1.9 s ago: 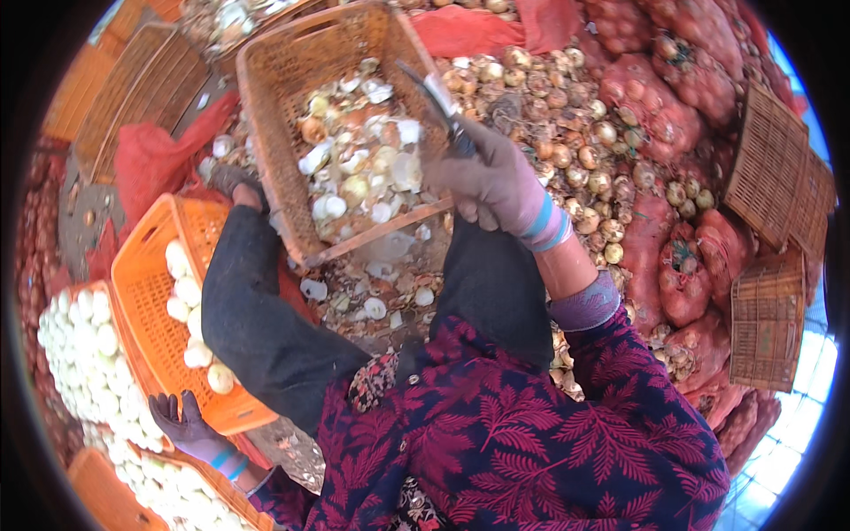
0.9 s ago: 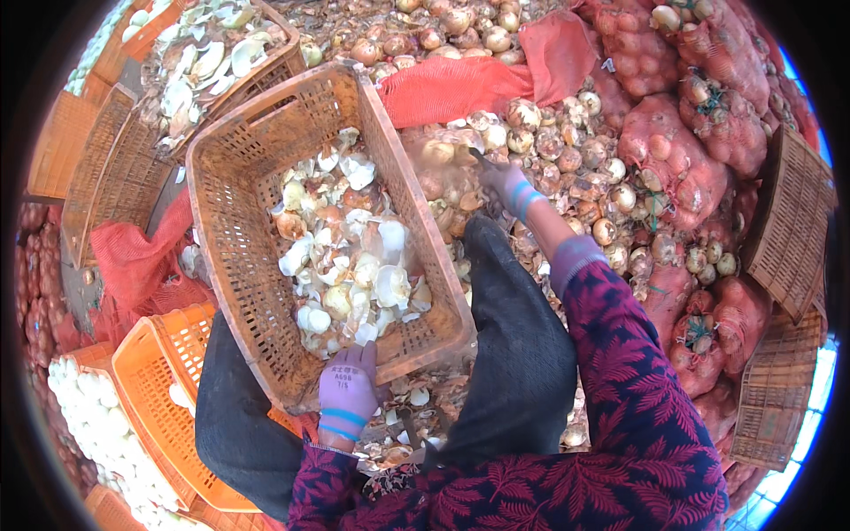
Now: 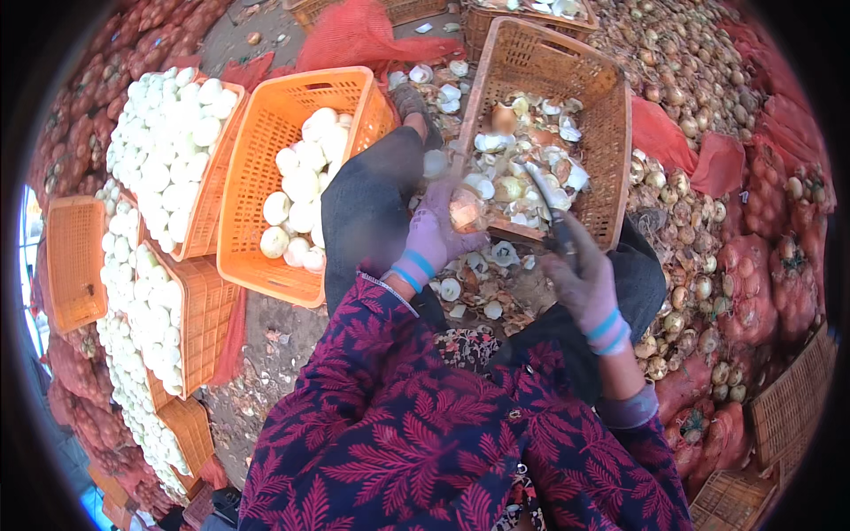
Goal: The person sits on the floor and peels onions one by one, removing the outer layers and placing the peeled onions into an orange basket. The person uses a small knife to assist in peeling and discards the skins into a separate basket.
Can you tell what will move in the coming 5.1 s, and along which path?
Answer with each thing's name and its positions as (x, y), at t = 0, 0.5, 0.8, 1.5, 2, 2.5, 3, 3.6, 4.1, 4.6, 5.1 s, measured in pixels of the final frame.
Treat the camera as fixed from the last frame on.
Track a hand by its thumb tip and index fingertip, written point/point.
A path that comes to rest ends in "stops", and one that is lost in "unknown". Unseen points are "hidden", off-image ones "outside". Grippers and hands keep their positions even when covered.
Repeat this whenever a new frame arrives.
small knife: (551, 206) (488, 237) (477, 232) (469, 233) (480, 222) (481, 221) (520, 183) (508, 210) (495, 240) (499, 236) (488, 238)
onion: (466, 210) (442, 207) (440, 209) (445, 206) (453, 207) (444, 215) (479, 195) (461, 204) (453, 203) (449, 203) (446, 202)
left hand: (485, 238)/(459, 180) (467, 235)/(437, 187) (463, 236)/(435, 191) (465, 236)/(436, 192) (467, 233)/(437, 190) (456, 240)/(438, 192) (460, 210)/(480, 156) (479, 235)/(454, 173) (469, 233)/(451, 177) (466, 228)/(448, 175) (463, 222)/(433, 175)
right hand: (547, 261)/(559, 215) (503, 270)/(497, 217) (498, 262)/(484, 219) (489, 264)/(485, 217) (486, 247)/(489, 202) (476, 250)/(474, 215) (520, 212)/(527, 175) (474, 214)/(485, 193) (518, 278)/(509, 237) (508, 263)/(497, 232) (491, 263)/(491, 248)

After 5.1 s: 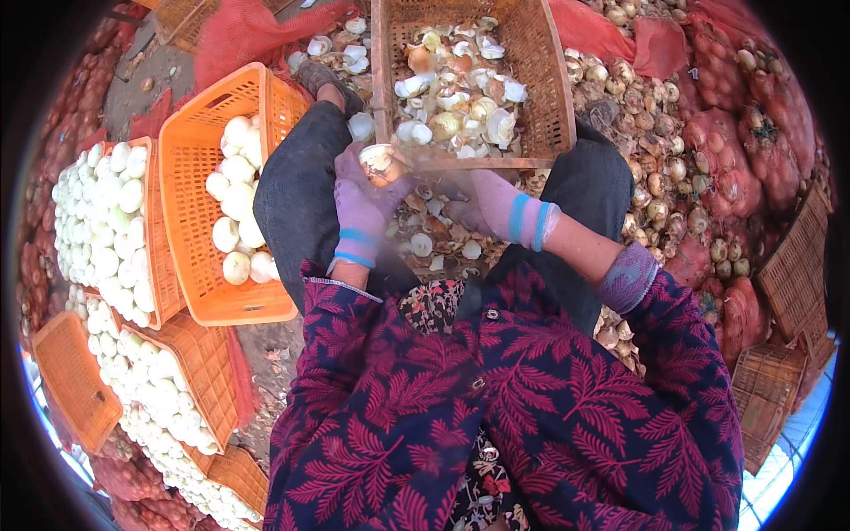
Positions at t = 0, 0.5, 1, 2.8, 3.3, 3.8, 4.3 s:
small knife: (438, 186) (420, 181) (392, 147) (403, 179) (405, 122) (372, 133) (502, 102)
left hand: (407, 179)/(359, 143) (389, 174)/(359, 148) (385, 192)/(370, 150) (394, 179)/(360, 139) (400, 170)/(362, 144) (398, 160)/(362, 142) (406, 178)/(370, 140)
right hand: (449, 210)/(445, 194) (435, 213)/(426, 189) (414, 191)/(400, 177) (428, 198)/(419, 136) (433, 168)/(424, 115) (410, 173)/(385, 122) (491, 131)/(502, 82)

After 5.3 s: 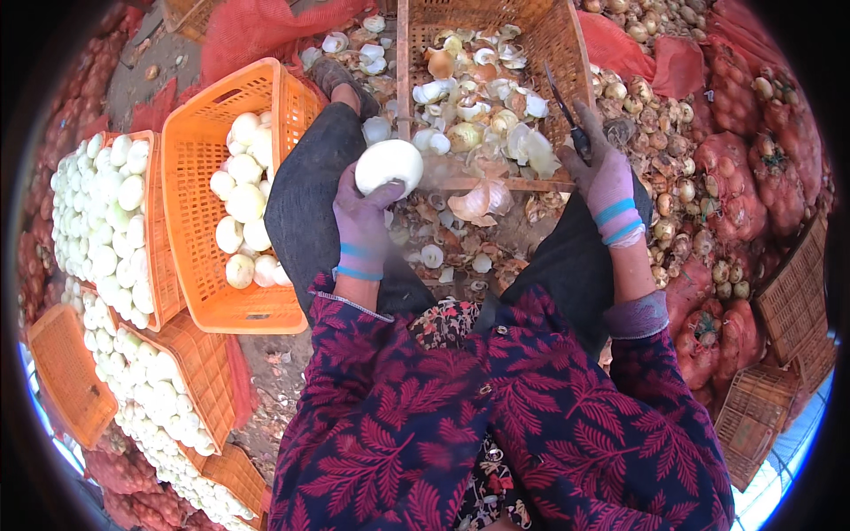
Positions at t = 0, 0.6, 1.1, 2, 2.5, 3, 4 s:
small knife: (568, 117) (438, 150) (438, 258) (490, 194) (476, 183) (480, 188) (531, 168)
onion: (389, 169) (415, 216) (420, 247) (274, 277) (228, 233) (233, 229) hidden
left hand: (397, 183)/(375, 156) (424, 240)/(400, 183) (431, 268)/(421, 219) (277, 294)/(262, 247) (249, 226)/(224, 224) (261, 217)/(237, 199) (297, 237)/(287, 228)
right hand: (564, 150)/(576, 106) (443, 229)/(444, 179) (474, 279)/(454, 220) (500, 224)/(493, 174) (493, 211)/(481, 169) (495, 214)/(481, 173) (537, 210)/(536, 157)

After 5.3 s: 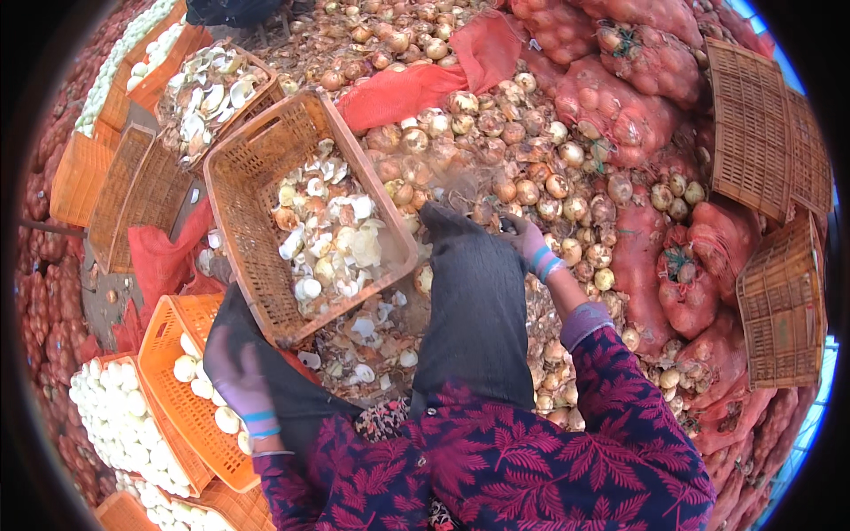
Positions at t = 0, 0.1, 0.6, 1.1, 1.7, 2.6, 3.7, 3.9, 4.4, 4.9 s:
small knife: (494, 219) (466, 203) (452, 173) (433, 131) (403, 191) (351, 314) (310, 253) (310, 334) (321, 325) (298, 288)
brown basket of onion skins: (309, 215) (309, 215) (309, 214) (307, 212) (311, 215) (302, 231) stops
onion: hidden hidden hidden hidden hidden (318, 308) (291, 346) (294, 343) (299, 337) (275, 347)
left hand: (245, 348)/(223, 329) (312, 326)/(295, 305) (364, 297)/(347, 283) (358, 282)/(343, 266) (348, 300)/(331, 288) (339, 328)/(302, 282) (315, 355)/(273, 330) (317, 351)/(273, 331) (323, 347)/(278, 331) (293, 366)/(261, 324)
right hand: (497, 237)/(501, 214) (469, 226)/(470, 203) (435, 174)/(440, 169) (445, 154)/(436, 143) (436, 170)/(443, 167) (379, 340)/(368, 332) (320, 273)/(318, 248) (331, 350)/(296, 322) (335, 340)/(307, 309) (309, 308)/(317, 305)

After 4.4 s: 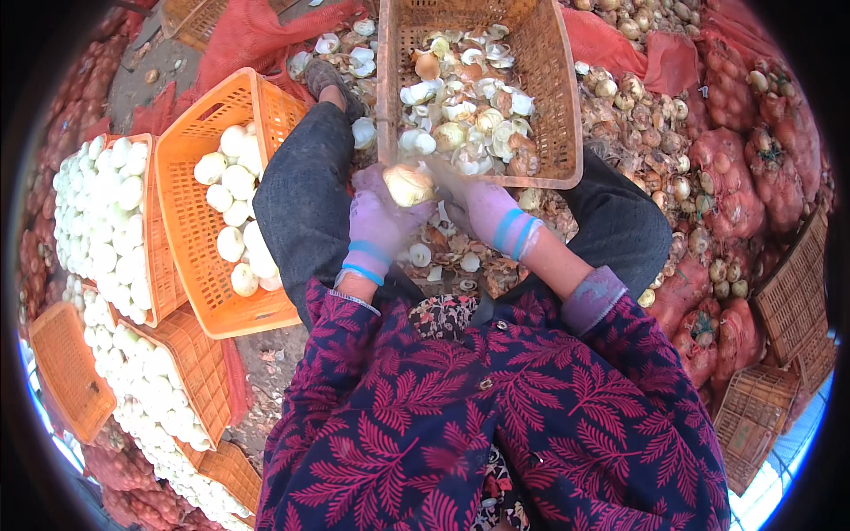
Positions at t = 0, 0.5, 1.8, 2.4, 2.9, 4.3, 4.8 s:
small knife: (441, 183) (458, 133) (440, 196) (422, 180) (410, 161) (454, 207) (429, 208)
onion: (408, 183) (408, 177) (383, 189) (389, 179) (386, 179) (403, 179) (397, 177)
left hand: (430, 207)/(384, 164) (425, 209)/(397, 144) (384, 192)/(382, 161) (410, 197)/(374, 159) (406, 197)/(376, 157) (409, 203)/(381, 162) (409, 194)/(379, 164)
right hand: (446, 207)/(435, 160) (466, 160)/(459, 162) (462, 223)/(438, 192) (437, 223)/(421, 210) (421, 203)/(410, 169) (465, 252)/(453, 203) (455, 238)/(441, 181)

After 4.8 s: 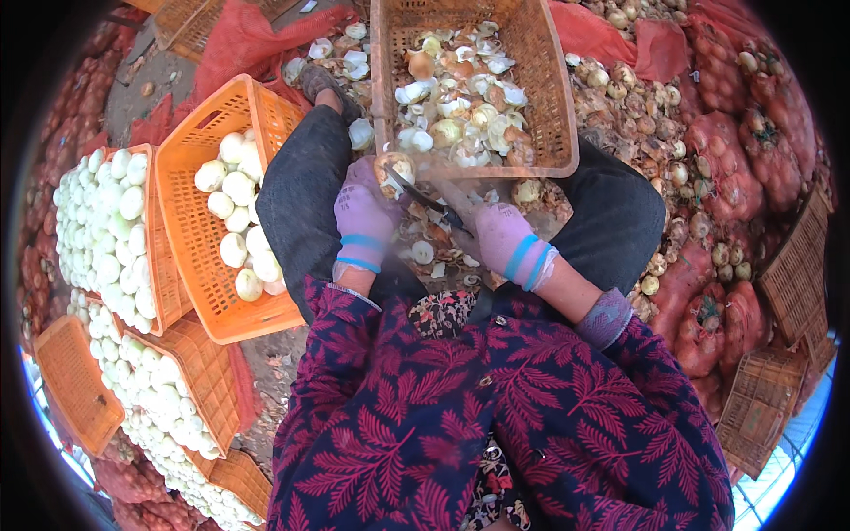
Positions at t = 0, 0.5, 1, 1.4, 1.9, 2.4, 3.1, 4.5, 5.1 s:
small knife: (428, 200) (430, 201) (469, 138) (413, 186) (402, 147) (413, 125) (408, 124) (400, 183) (418, 131)
left hand: (408, 188)/(377, 160) (405, 189)/(372, 160) (409, 189)/(367, 164) (410, 193)/(379, 161) (407, 182)/(368, 157) (416, 183)/(382, 142) (415, 177)/(387, 148) (403, 183)/(370, 160) (403, 182)/(375, 156)
right hand: (455, 230)/(439, 173) (468, 233)/(440, 180) (473, 188)/(467, 150) (434, 210)/(421, 157) (417, 185)/(408, 136) (419, 157)/(419, 137) (416, 160)/(421, 139) (428, 204)/(407, 145) (433, 163)/(418, 123)

